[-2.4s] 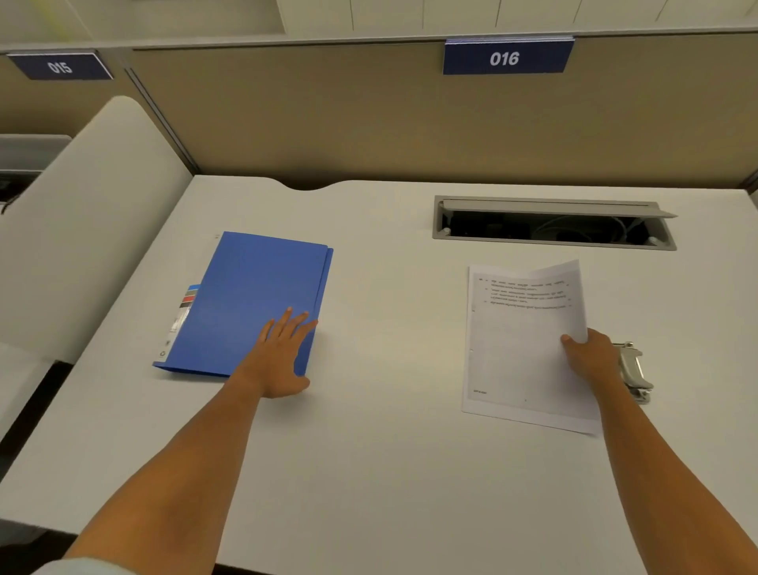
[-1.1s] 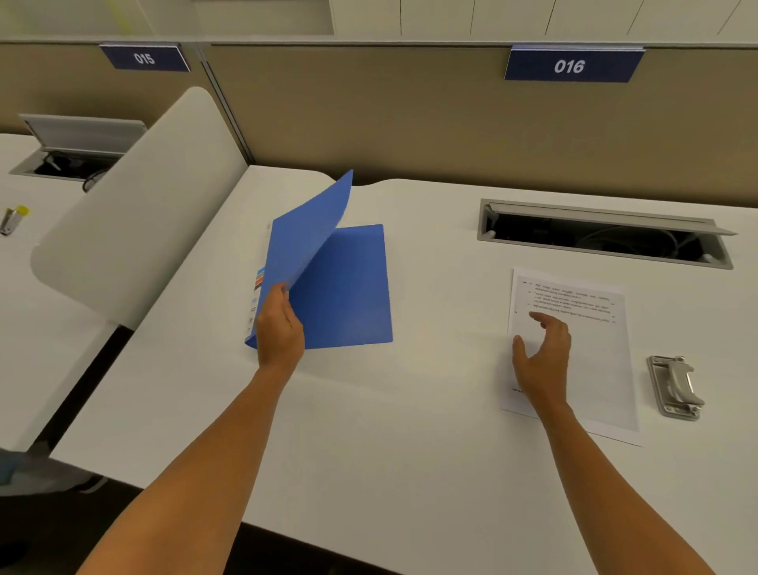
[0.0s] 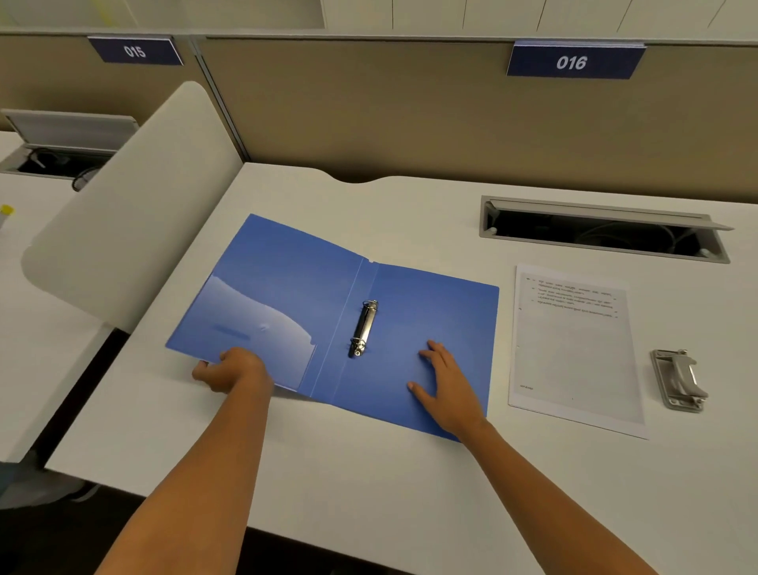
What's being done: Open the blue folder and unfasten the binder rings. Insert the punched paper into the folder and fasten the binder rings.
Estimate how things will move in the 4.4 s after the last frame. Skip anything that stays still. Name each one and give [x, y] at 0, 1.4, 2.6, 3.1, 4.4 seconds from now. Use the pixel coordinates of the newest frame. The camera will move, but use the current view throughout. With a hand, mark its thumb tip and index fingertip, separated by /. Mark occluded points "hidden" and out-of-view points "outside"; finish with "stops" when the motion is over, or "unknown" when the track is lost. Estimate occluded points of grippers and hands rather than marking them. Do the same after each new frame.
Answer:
left hand: [220, 355]/[215, 359] [352, 338]/[334, 314] [419, 324]/[407, 297] [547, 393]/[538, 358] [544, 391]/[535, 365]
right hand: [410, 381]/[422, 352] [361, 361]/[360, 344] [548, 328]/[563, 320] [615, 389]/[666, 397] [622, 349]/[622, 352]

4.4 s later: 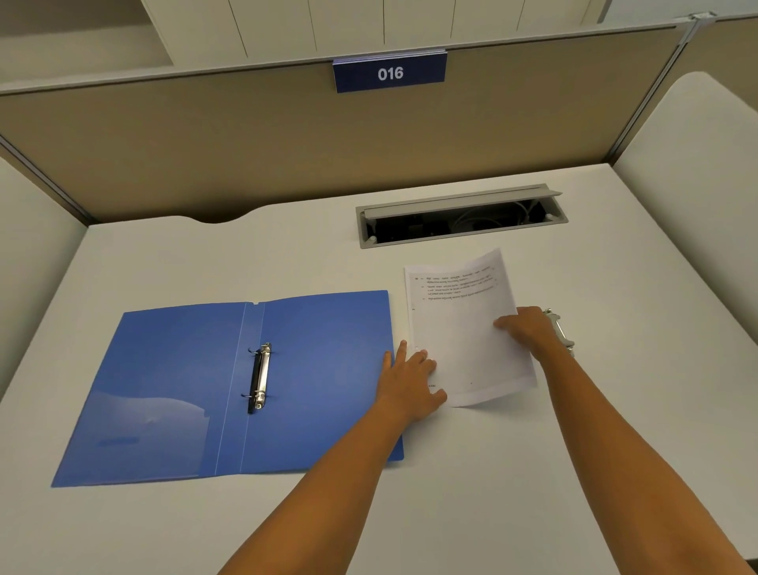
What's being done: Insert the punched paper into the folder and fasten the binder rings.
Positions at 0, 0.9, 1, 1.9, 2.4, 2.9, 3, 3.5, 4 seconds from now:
punched printed paper sheets: [465, 328] [376, 278] [344, 302] [296, 341] [300, 344] [302, 342] [309, 343] [319, 352] [322, 370]
left hand: [442, 387]/[432, 361] [291, 371]/[252, 359] [286, 383]/[232, 374] [275, 400]/[230, 385] [275, 398]/[228, 386] [279, 401]/[230, 386] [280, 401]/[238, 389] [261, 404]/[250, 394] [265, 406]/[246, 389]
right hand: [497, 325]/[499, 327] [411, 270]/[412, 261] [381, 284]/[379, 275] [324, 312]/[322, 302] [328, 312]/[326, 302] [334, 311]/[330, 302] [339, 313]/[334, 304] [353, 344]/[357, 338] [341, 360]/[368, 328]

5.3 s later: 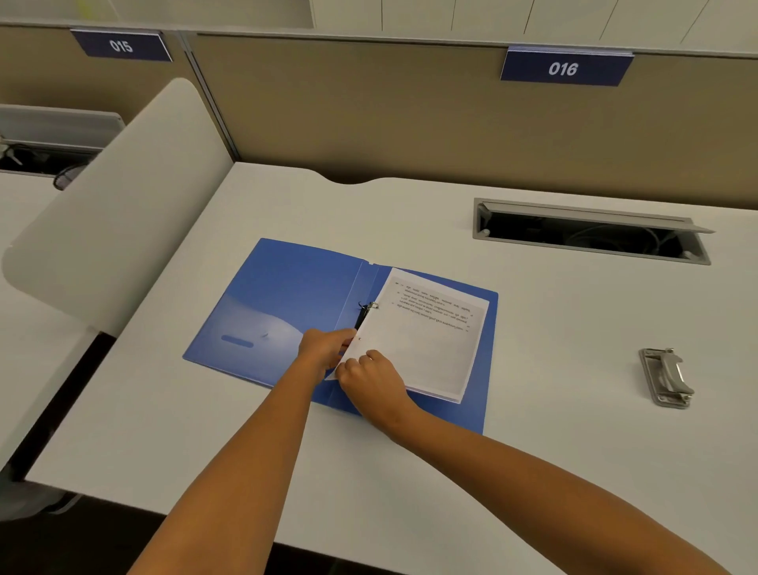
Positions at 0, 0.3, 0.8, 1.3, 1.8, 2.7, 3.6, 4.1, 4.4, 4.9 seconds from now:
blue ring binder folder: [347, 330] [347, 330] [347, 330] [347, 328] [347, 330] [351, 329] [413, 350] [413, 353] [414, 353] [420, 353]
punched printed paper sheets: [417, 334] [416, 333] [421, 335] [418, 344] [421, 345] [423, 345] [489, 355] [489, 355] [488, 356] [476, 350]
left hand: [353, 333]/[349, 343] [362, 341]/[353, 347] [363, 350]/[360, 354] [362, 344]/[345, 352] [369, 346]/[345, 343] [364, 339]/[356, 344] [445, 376]/[421, 340] [443, 377]/[420, 344] [444, 377]/[421, 344] [459, 349]/[446, 327]
right hand: [348, 374]/[348, 361] [344, 378]/[345, 367] [358, 386]/[360, 381] [359, 414]/[366, 391] [376, 393]/[382, 364] [392, 394]/[395, 363] [499, 402]/[540, 394] [505, 410]/[558, 413] [501, 407]/[554, 398] [507, 401]/[528, 370]

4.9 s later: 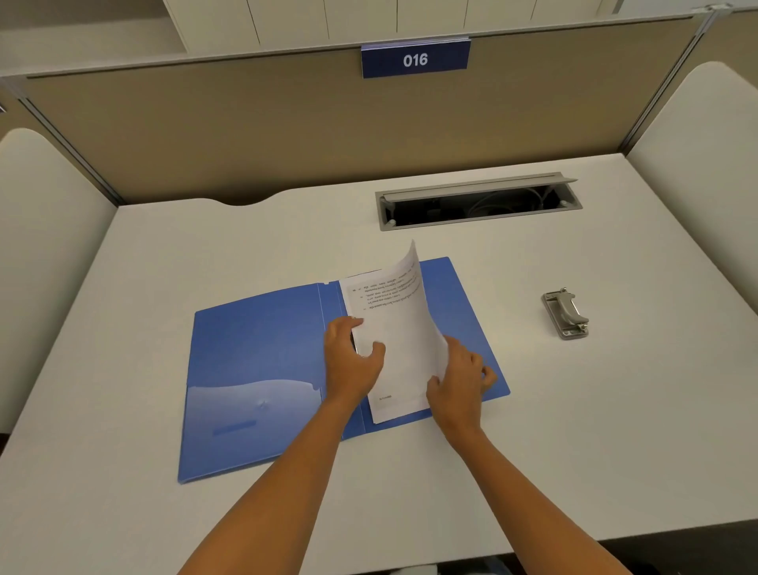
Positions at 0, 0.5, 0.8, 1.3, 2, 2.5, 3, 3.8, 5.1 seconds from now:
left hand: [379, 340]/[364, 322] [388, 324]/[396, 325] [396, 324]/[397, 324] [394, 325]/[401, 328] [372, 331]/[370, 336] [276, 360]/[268, 370] [266, 366]/[245, 358] [426, 326]/[415, 314] [323, 337]/[320, 331]
right hand: [436, 375]/[447, 341] [386, 375]/[405, 346] [391, 368]/[408, 344] [397, 363]/[416, 339] [461, 358]/[477, 348] [468, 371]/[483, 363] [462, 358]/[475, 351] [425, 357]/[431, 351] [460, 357]/[473, 348]

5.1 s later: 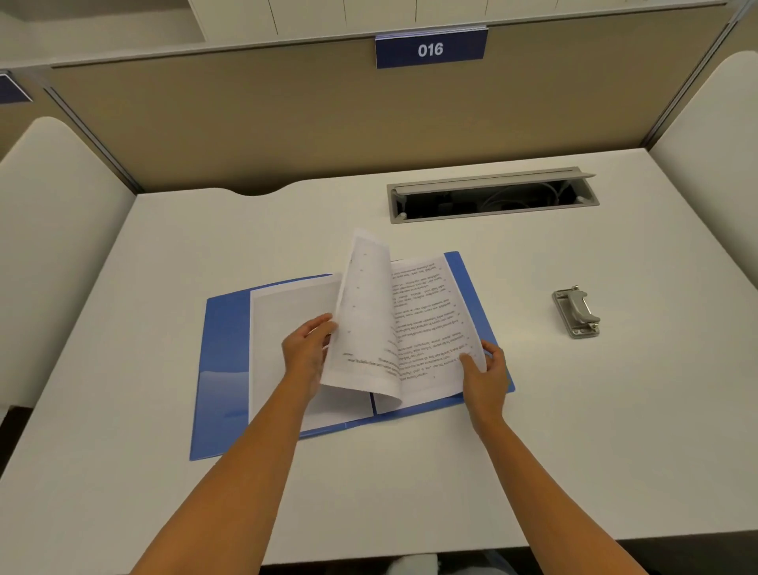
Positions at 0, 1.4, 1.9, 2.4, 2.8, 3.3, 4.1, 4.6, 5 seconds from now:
punched printed paper sheets: [405, 332] [394, 333] [390, 325] [391, 326] [395, 330] [372, 342] [367, 345] [363, 338] [417, 332]
left hand: [329, 327]/[326, 321] [354, 319]/[349, 309] [402, 316]/[406, 314] [403, 323]/[403, 315] [341, 324]/[339, 314] [260, 363]/[254, 355] [300, 369]/[261, 377] [314, 323]/[316, 322] [391, 321]/[393, 331]
right hand: [465, 352]/[478, 344] [429, 350]/[431, 336] [405, 361]/[415, 336] [418, 350]/[434, 332] [475, 351]/[481, 341] [477, 354]/[485, 345] [475, 354]/[481, 348] [470, 351]/[483, 345] [484, 333]/[480, 346]

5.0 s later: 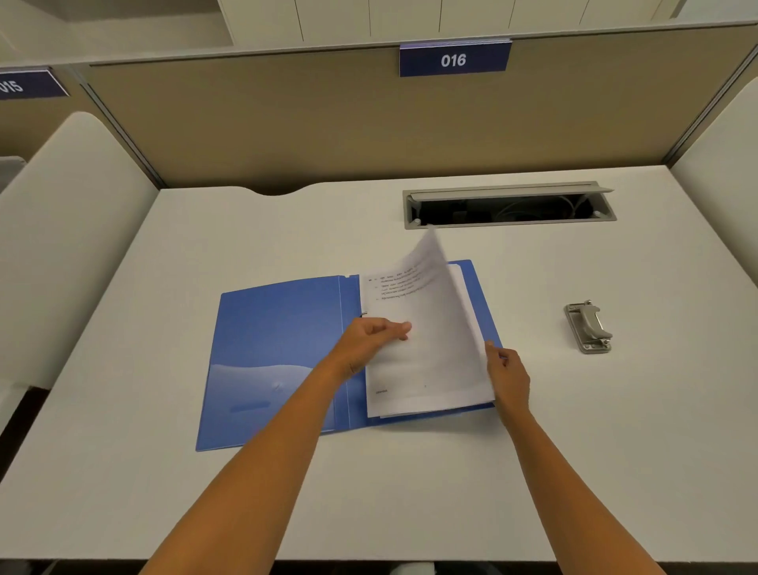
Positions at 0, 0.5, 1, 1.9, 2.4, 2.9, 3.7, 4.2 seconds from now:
left hand: [401, 325]/[402, 335] [366, 348]/[355, 347] [359, 344]/[358, 348] [373, 338]/[359, 331] [369, 328]/[369, 329] [381, 359]/[338, 321] stops
right hand: [494, 343]/[489, 355] [414, 346]/[427, 322] [379, 392]/[387, 342] [381, 393]/[388, 344] [388, 367]/[393, 339] [382, 347]/[383, 319] [381, 354]/[376, 336] [379, 350]/[376, 334]

